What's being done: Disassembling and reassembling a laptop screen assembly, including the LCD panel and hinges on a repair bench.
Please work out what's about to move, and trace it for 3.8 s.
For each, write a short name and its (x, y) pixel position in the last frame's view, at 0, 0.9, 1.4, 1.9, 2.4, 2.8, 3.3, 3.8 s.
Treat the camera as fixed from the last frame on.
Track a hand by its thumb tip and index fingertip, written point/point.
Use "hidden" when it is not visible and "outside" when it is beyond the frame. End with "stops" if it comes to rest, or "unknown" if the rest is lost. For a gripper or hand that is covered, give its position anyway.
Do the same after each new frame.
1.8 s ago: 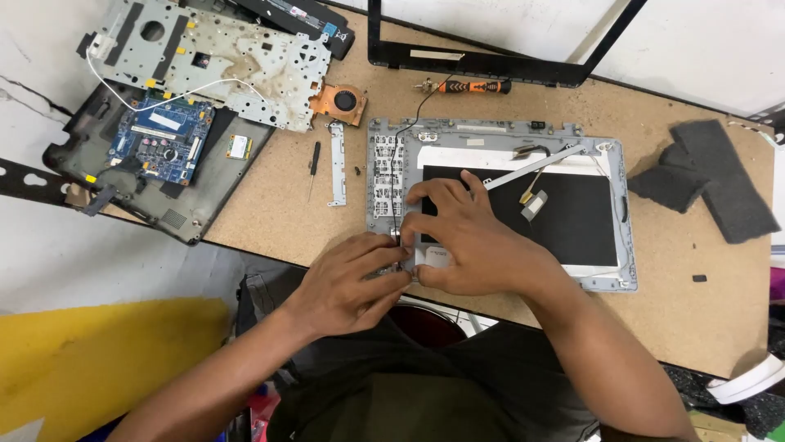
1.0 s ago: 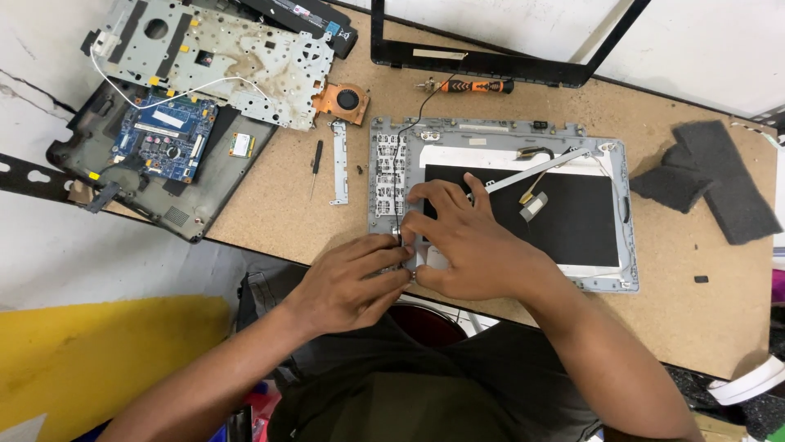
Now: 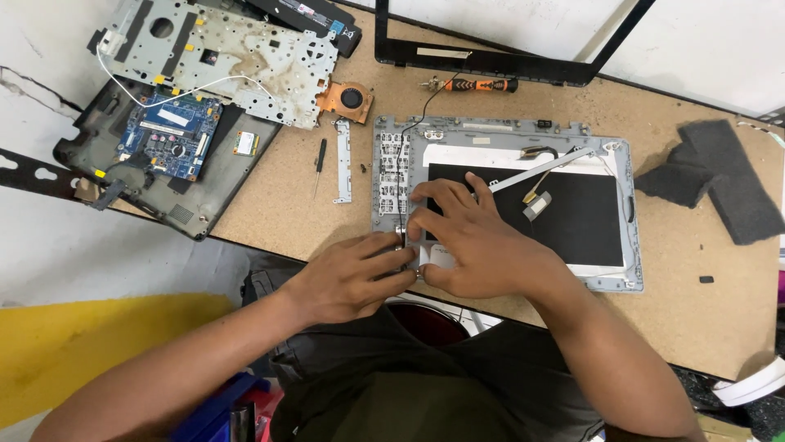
thin black antenna wire: (404, 135) (406, 135) (407, 134) (425, 120) (424, 120) (424, 108) (427, 97) (427, 101)
grey laptop lid with LCD panel: (524, 212) (524, 212) (524, 212) (526, 209) (523, 209) (519, 201) (519, 192) (516, 194)
left hand: (401, 283)/(420, 278) (404, 193)/(390, 198) (416, 176)/(409, 170) (430, 136)/(431, 113) (441, 125)/(447, 112) (439, 105)/(445, 103) (438, 96)/(445, 96) (434, 99)/(442, 98)
right hand: (422, 271)/(418, 244) (426, 222)/(419, 214) (422, 221)/(419, 216) (412, 240)/(416, 225) (418, 287)/(409, 234) (415, 278)/(404, 228) (409, 265)/(411, 220) (478, 190)/(475, 170)

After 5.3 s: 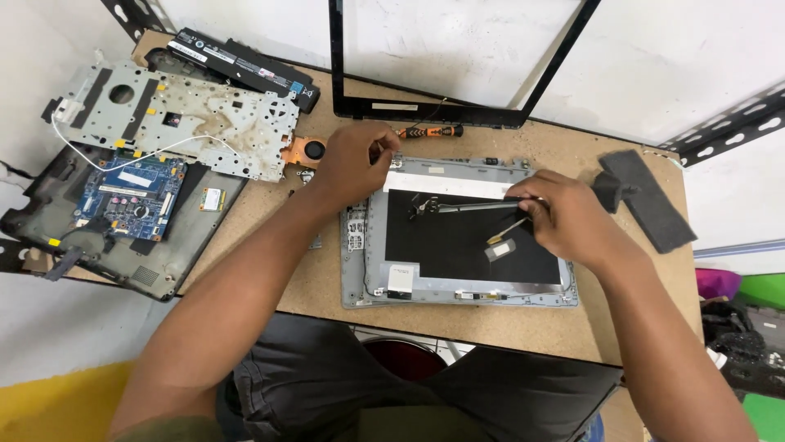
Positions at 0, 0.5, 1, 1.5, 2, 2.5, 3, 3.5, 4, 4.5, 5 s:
long metal hinge bracket: (472, 206) (522, 266) (590, 308) (619, 305) (725, 280) (651, 272) stops
display cable with flat connector: (514, 226) (568, 290) (631, 331) (634, 322) (639, 310) stops
crumpled dark grey foam piece: (607, 190) (607, 190) (607, 190) (607, 190) (607, 190) (607, 190) (607, 190) (576, 174) (557, 229) (528, 273) (532, 252)
right hand: (522, 203)/(505, 199) (591, 273)/(569, 260) (646, 326)/(631, 297) (644, 343)/(646, 308) (701, 323)/(698, 306) (670, 299)/(677, 298) (647, 256)/(668, 233) (570, 197)/(567, 171) (576, 248)/(552, 231) (531, 277)/(525, 274) (524, 266)/(512, 269)

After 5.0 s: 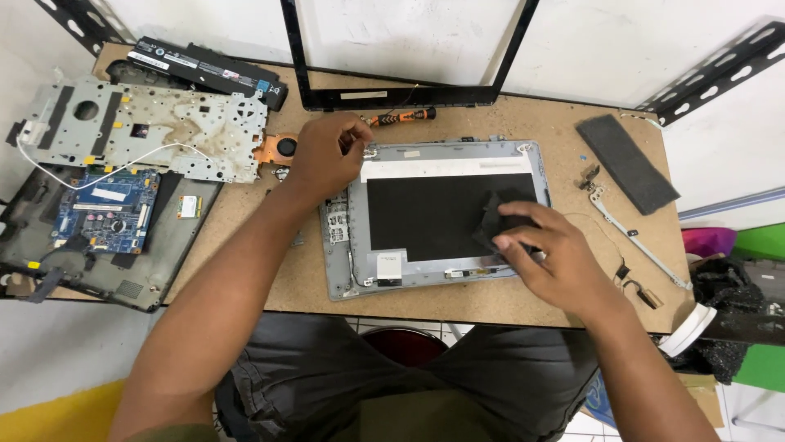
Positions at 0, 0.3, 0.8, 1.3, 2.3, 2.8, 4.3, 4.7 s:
crumpled dark grey foam piece: (503, 225) (509, 226) (505, 236) (524, 246) (504, 232) (393, 270) (368, 201) (364, 200)
right hand: (503, 241)/(492, 246) (508, 242)/(504, 199) (510, 240)/(490, 227) (544, 230)/(513, 239) (493, 234)/(492, 230) (393, 276)/(380, 267) (360, 217)/(364, 188) (354, 217)/(356, 188)

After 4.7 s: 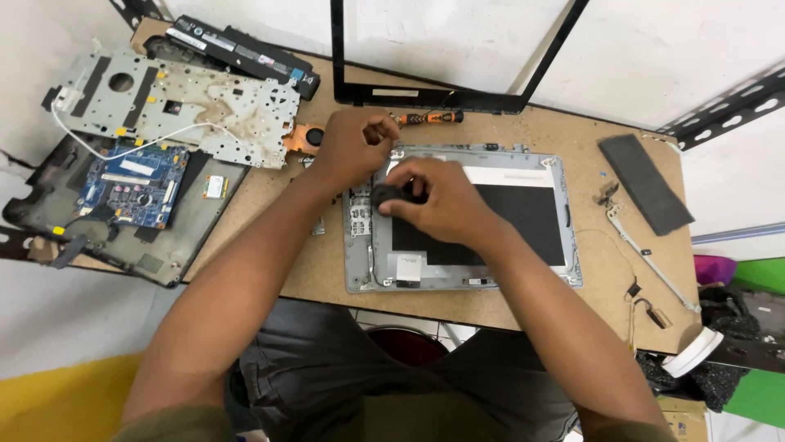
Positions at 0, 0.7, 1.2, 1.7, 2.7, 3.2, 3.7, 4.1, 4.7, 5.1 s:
crumpled dark grey foam piece: (392, 195) (417, 158) (438, 149) (480, 142) (460, 146) (514, 134) (519, 145) (533, 142) (565, 145) (555, 149)
right hand: (381, 211)/(386, 183) (405, 171)/(419, 148) (430, 152)/(430, 134) (471, 145)/(485, 131) (451, 144)/(454, 133) (508, 136)/(520, 126) (514, 145)/(526, 137) (529, 139)/(542, 133) (546, 142)/(548, 138) (542, 147)/(543, 143)

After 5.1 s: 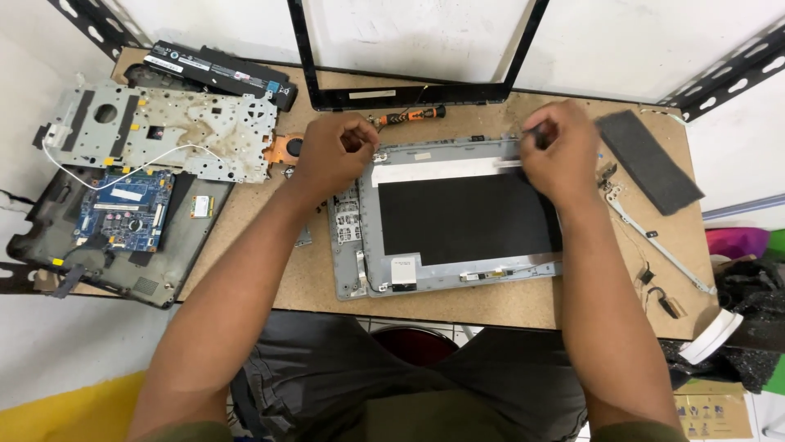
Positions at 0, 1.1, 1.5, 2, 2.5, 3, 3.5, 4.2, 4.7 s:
crumpled dark grey foam piece: (540, 135) (487, 148) stops
left hand: (370, 147)/(379, 143) (370, 146)/(379, 143) (373, 145)/(378, 132) stops
right hand: (527, 135)/(526, 130) (482, 155)/(489, 128) (477, 162)/(478, 132) (473, 163)/(472, 142) (477, 160)/(476, 142) (475, 163)/(477, 146) (477, 160)/(483, 153) (479, 156)/(485, 147) (477, 156)/(485, 127)

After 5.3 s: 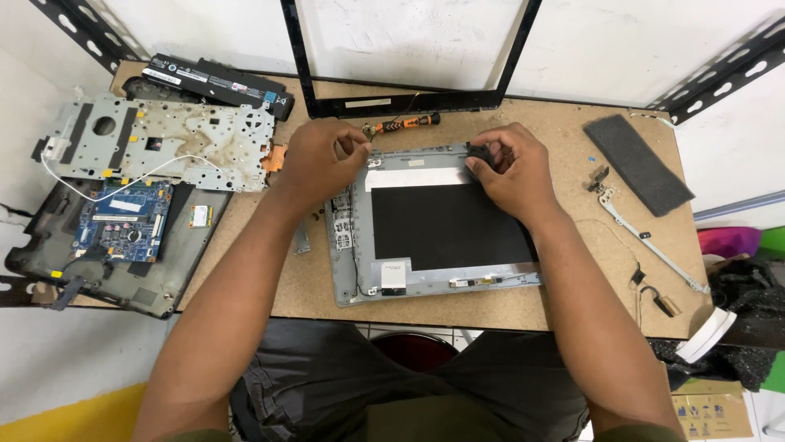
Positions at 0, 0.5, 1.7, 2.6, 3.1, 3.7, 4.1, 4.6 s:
crumpled dark grey foam piece: (481, 157) (478, 156) (434, 171) (542, 162) (551, 163) (551, 149) (541, 132) (544, 147)
left hand: (368, 147)/(369, 141) (374, 167)/(364, 154) stops
right hand: (470, 160)/(475, 143) (473, 165)/(479, 135) (435, 181)/(426, 166) (540, 163)/(530, 154) (571, 156)/(558, 154) (544, 158)/(549, 140) (535, 139)/(533, 121) (539, 155)/(549, 118)

